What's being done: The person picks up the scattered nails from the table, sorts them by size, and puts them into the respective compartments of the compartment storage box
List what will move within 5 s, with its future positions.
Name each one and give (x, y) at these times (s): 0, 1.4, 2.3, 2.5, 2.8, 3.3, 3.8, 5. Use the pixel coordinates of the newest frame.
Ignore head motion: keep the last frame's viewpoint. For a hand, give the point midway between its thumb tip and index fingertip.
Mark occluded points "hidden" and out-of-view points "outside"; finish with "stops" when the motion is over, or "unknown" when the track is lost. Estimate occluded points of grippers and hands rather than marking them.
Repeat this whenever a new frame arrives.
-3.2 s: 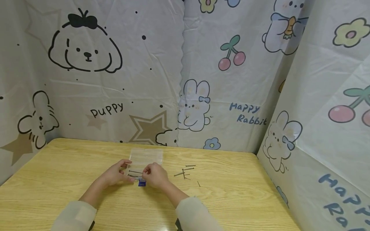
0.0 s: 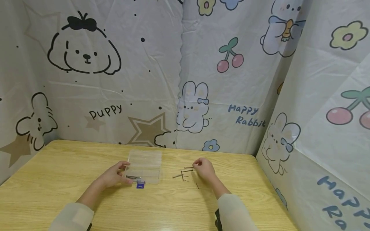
medium dark nail: (189, 167) (192, 168) (189, 168) (186, 167) (180, 169) (171, 170) (164, 171) (149, 177)
right hand: (193, 163) (196, 167) (193, 168) (191, 168) (185, 169) (177, 170) (169, 170) (156, 176)

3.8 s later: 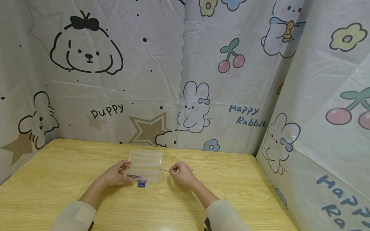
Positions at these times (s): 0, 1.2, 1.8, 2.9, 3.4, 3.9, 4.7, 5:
medium dark nail: (165, 170) (150, 176) (150, 177) (151, 180) stops
right hand: (170, 170) (157, 175) (157, 175) (176, 168) (192, 166) stops

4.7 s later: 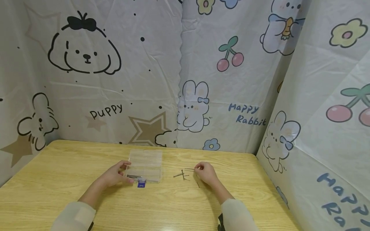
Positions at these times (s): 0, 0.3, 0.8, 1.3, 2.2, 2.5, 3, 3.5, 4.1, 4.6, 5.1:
medium dark nail: (190, 169) (188, 166) (177, 167) (166, 169) (152, 174) stops
right hand: (194, 168) (193, 166) (183, 167) (173, 169) (159, 173) (158, 174) (158, 174) (158, 174) (172, 168) (183, 168) (183, 171)

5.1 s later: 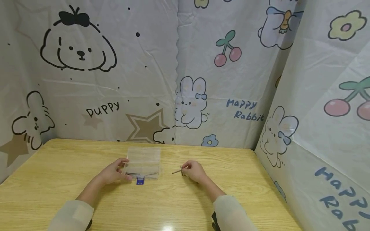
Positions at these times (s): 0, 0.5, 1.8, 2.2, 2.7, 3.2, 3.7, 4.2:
medium dark nail: (177, 172) (177, 171) (171, 168) (167, 167) (162, 168) (155, 170) (149, 173) (149, 172)
right hand: (182, 168) (182, 170) (177, 166) (173, 166) (168, 167) (161, 169) (156, 171) (155, 171)

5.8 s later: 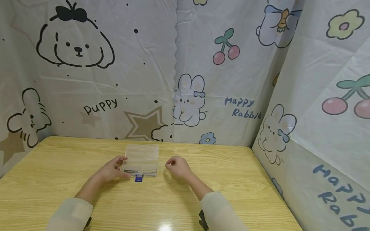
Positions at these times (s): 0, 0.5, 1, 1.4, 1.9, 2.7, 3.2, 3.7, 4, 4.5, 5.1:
medium dark nail: (180, 169) (180, 169) (180, 169) (180, 169) (178, 168) (177, 168) (174, 165) (170, 165) (166, 166) (159, 166) (150, 168)
right hand: (166, 164) (177, 165) (182, 171) (182, 172) (182, 172) (183, 170) (180, 167) (176, 167) (173, 168) (166, 168) (157, 170)

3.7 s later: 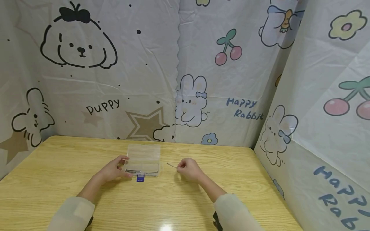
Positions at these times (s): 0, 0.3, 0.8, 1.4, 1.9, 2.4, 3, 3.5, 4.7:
medium dark nail: (172, 166) (168, 166) (161, 166) (152, 168) (149, 168) (148, 168) (148, 168) (149, 172) hidden
right hand: (178, 168) (174, 168) (167, 168) (159, 170) (156, 170) (155, 170) (155, 170) (155, 168) (183, 167)

